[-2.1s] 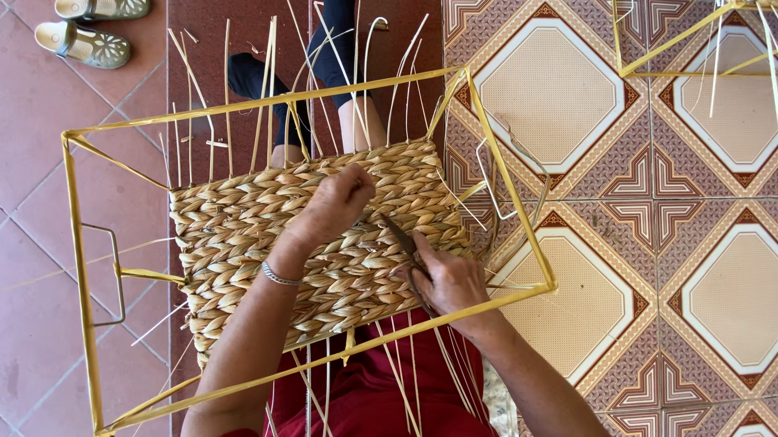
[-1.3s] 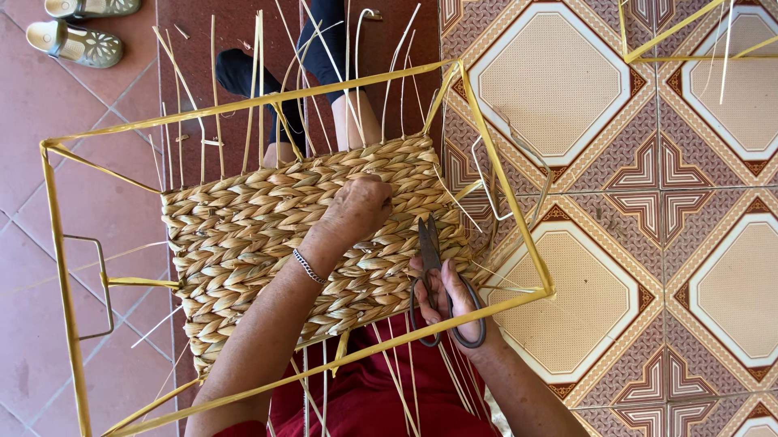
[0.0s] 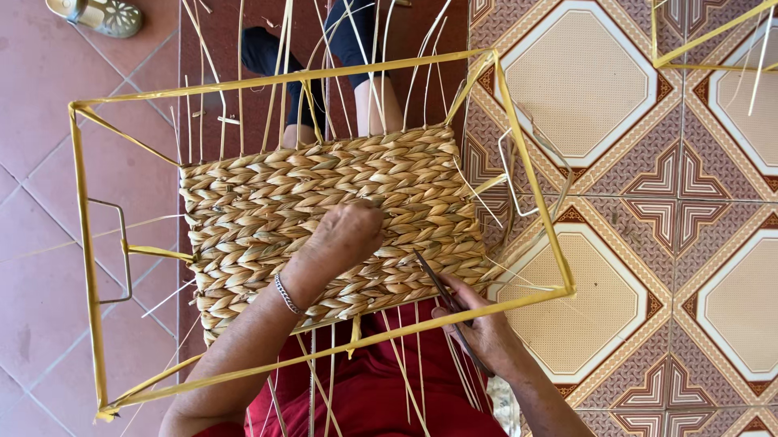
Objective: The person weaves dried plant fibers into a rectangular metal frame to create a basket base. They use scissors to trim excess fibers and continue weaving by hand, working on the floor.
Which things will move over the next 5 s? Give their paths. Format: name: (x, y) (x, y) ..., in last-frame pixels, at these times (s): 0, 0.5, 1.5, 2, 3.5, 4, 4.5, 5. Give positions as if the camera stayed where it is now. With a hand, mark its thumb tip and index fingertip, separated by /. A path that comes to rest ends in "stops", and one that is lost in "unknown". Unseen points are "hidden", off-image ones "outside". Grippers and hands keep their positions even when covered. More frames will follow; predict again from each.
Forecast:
yellow metal basket frame with woven fiber base: (331, 228) (327, 230) (321, 220) (320, 214) (323, 218) (324, 219) (327, 222) (327, 225)
black metal scissors: (452, 310) (445, 298) (478, 302) (470, 301) (456, 284) (466, 313) (446, 307) (451, 304)
left hand: (371, 227)/(367, 232) (373, 231)/(376, 224) (414, 244)/(415, 233) (454, 220)/(449, 220) (449, 237)/(450, 231) (397, 210)/(396, 209) (422, 241)/(425, 236) (427, 248)/(426, 240)
right hand: (439, 317)/(442, 280) (427, 312)/(438, 266) (511, 289)/(448, 281) (504, 285)/(440, 285) (481, 275)/(428, 267) (500, 301)/(436, 294) (476, 288)/(412, 302) (478, 283)/(419, 291)

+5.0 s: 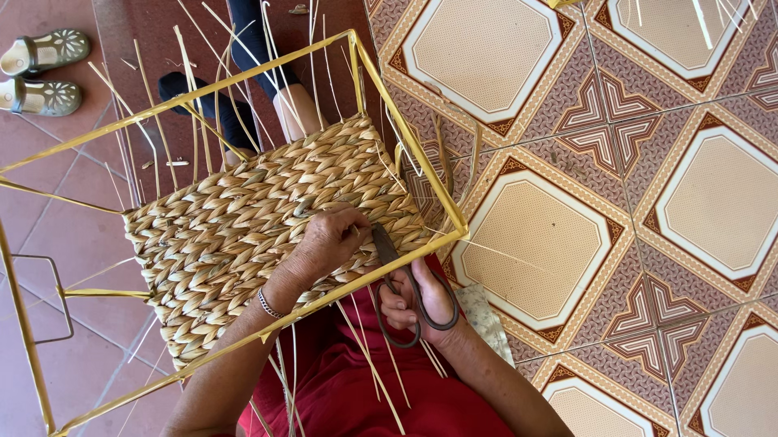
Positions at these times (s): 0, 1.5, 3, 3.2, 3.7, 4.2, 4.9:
yellow metal basket frame with woven fiber base: (267, 233) (278, 235) (283, 217) (290, 211) (290, 212) (281, 226) (273, 230)
black metal scissors: (401, 277) (417, 284) (371, 302) (367, 301) (358, 301) (356, 333) (503, 244)
left hand: (368, 232)/(366, 225) (358, 252)/(358, 246) (292, 305)/(290, 298) (312, 299)/(309, 293) (311, 299)/(305, 289) (287, 315)/(291, 307) (198, 395)/(172, 380)
right hand: (421, 251)/(371, 273) (404, 308)/(417, 256) (383, 326)/(359, 287) (380, 321)/(355, 284) (363, 312)/(334, 282) (368, 345)/(338, 313) (491, 233)/(499, 225)

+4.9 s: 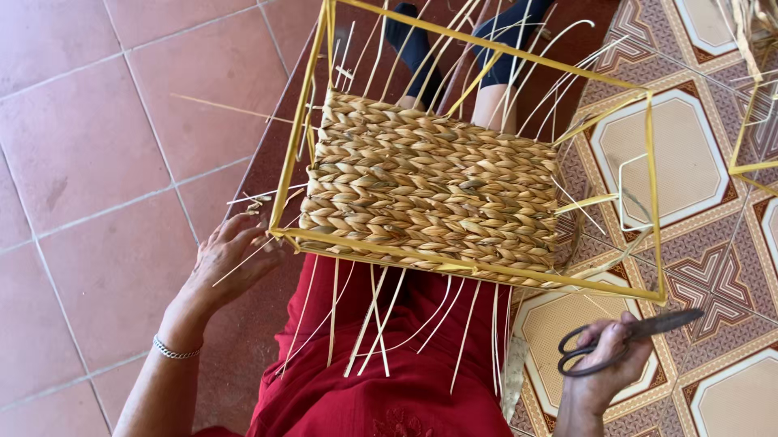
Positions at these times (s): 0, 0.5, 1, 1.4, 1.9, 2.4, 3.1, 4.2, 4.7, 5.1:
yellow metal basket frame with woven fiber base: (438, 182) (441, 169) (429, 169) (443, 172) (449, 200) (492, 195) (602, 132) outside outside outside
black metal scissors: (622, 337) (582, 366) (608, 341) (583, 315) (616, 323) (740, 308) outside (656, 323) outside outside
left hand: (273, 261)/(261, 232) (333, 240)/(331, 221) (333, 235)/(321, 211) (315, 225)/(311, 193) (316, 239)/(316, 210) (327, 200)/(322, 163) (366, 71)/(364, 85) (370, 150)/(341, 118) (632, 183)/(665, 73) (650, 165)/(649, 156)
right hand: (625, 323)/(624, 320) (574, 346)/(604, 333) (614, 327)/(621, 324) (567, 298)/(591, 287) (588, 293)/(617, 279) (668, 258)/(706, 242) (759, 157)/(765, 143) (603, 305)/(638, 298) (735, 283)/outside (694, 200)/(748, 143)

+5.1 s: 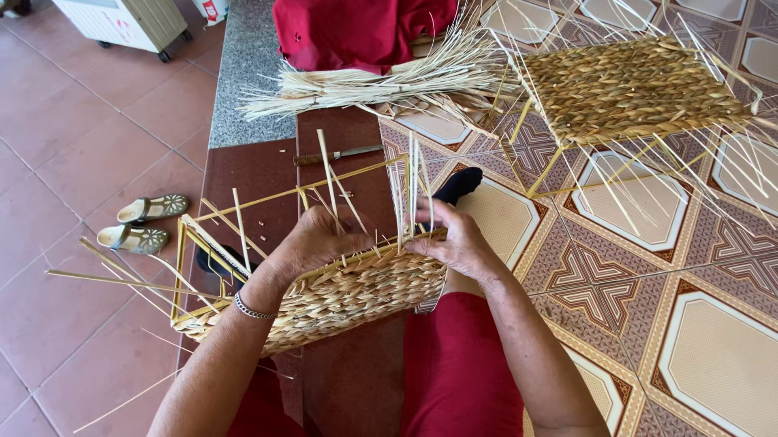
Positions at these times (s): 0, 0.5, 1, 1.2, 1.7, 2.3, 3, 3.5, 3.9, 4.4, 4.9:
yellow metal basket frame with woven fiber base: (314, 265) (300, 270) (307, 298) (312, 305) (316, 312) (325, 314) (313, 307) (300, 296) (302, 295) (304, 301) (309, 309)
left hand: (367, 244)/(368, 239) (385, 311)/(394, 290) (401, 319)/(395, 309) (393, 337)/(393, 322) (405, 353)/(400, 324) (409, 347)/(413, 324) (412, 329)/(406, 319) (406, 305)/(402, 297) (382, 340)/(367, 292) (369, 353)/(362, 343) (373, 357)/(375, 332)
right hand: (408, 246)/(416, 201) (414, 276)/(418, 278) (423, 315)/(432, 282) (449, 343)/(473, 322) (436, 348)/(420, 338) (445, 372)/(441, 400) (401, 273)/(390, 263) (412, 272)/(420, 237) (432, 385)/(435, 377) (386, 336)/(378, 330) (400, 357)/(391, 357)

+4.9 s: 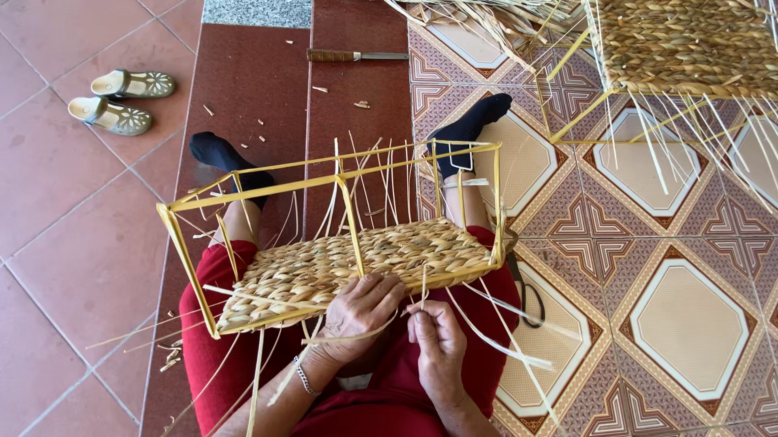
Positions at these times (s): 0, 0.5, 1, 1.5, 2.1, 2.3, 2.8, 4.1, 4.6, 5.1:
yellow metal basket frame with woven fiber base: (350, 255) (345, 252) (343, 250) (344, 249) (340, 244) (340, 250) (343, 258) (319, 198) stops
left hand: (393, 307)/(399, 284) (391, 288)/(394, 284) (388, 275)/(366, 234) (391, 277)/(378, 248) (386, 273)/(380, 257) (387, 303)/(395, 264) (394, 302)/(406, 280) (367, 374)/(363, 350) (383, 353)/(381, 320) (392, 364)/(388, 321)
right hand: (420, 311)/(410, 310) (411, 298)/(405, 293) (399, 225)/(395, 218) (397, 224)/(398, 211) (447, 284)/(445, 259) (418, 283)/(413, 273) (425, 314)/(413, 315) (401, 283)/(406, 260) (459, 251)/(467, 236) (442, 229)/(451, 204)

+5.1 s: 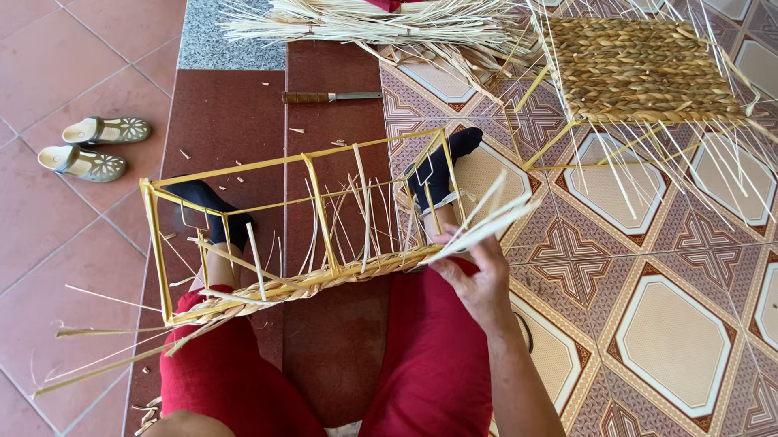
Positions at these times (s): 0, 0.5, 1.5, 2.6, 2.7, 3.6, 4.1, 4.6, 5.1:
yellow metal basket frame with woven fiber base: (311, 237) (318, 247) (326, 252) (327, 233) (326, 231) (325, 274) (309, 225) (299, 180) (317, 160)
left hand: (390, 401)/(385, 357) (392, 406)/(384, 353) (398, 432)/(390, 352) (449, 250)/(445, 204) (440, 260)/(441, 176) (421, 296)/(421, 284) (317, 234)/(317, 223) (290, 113)/(289, 110) (376, 98)/(345, 26)
right hand: (431, 261)/(439, 237) (420, 240)/(424, 235) (437, 301)/(441, 250) (440, 242)/(433, 211) (449, 242)/(444, 216) (472, 314)/(478, 300) (436, 283)/(447, 252) (423, 234)/(429, 220) (441, 235)/(443, 233)

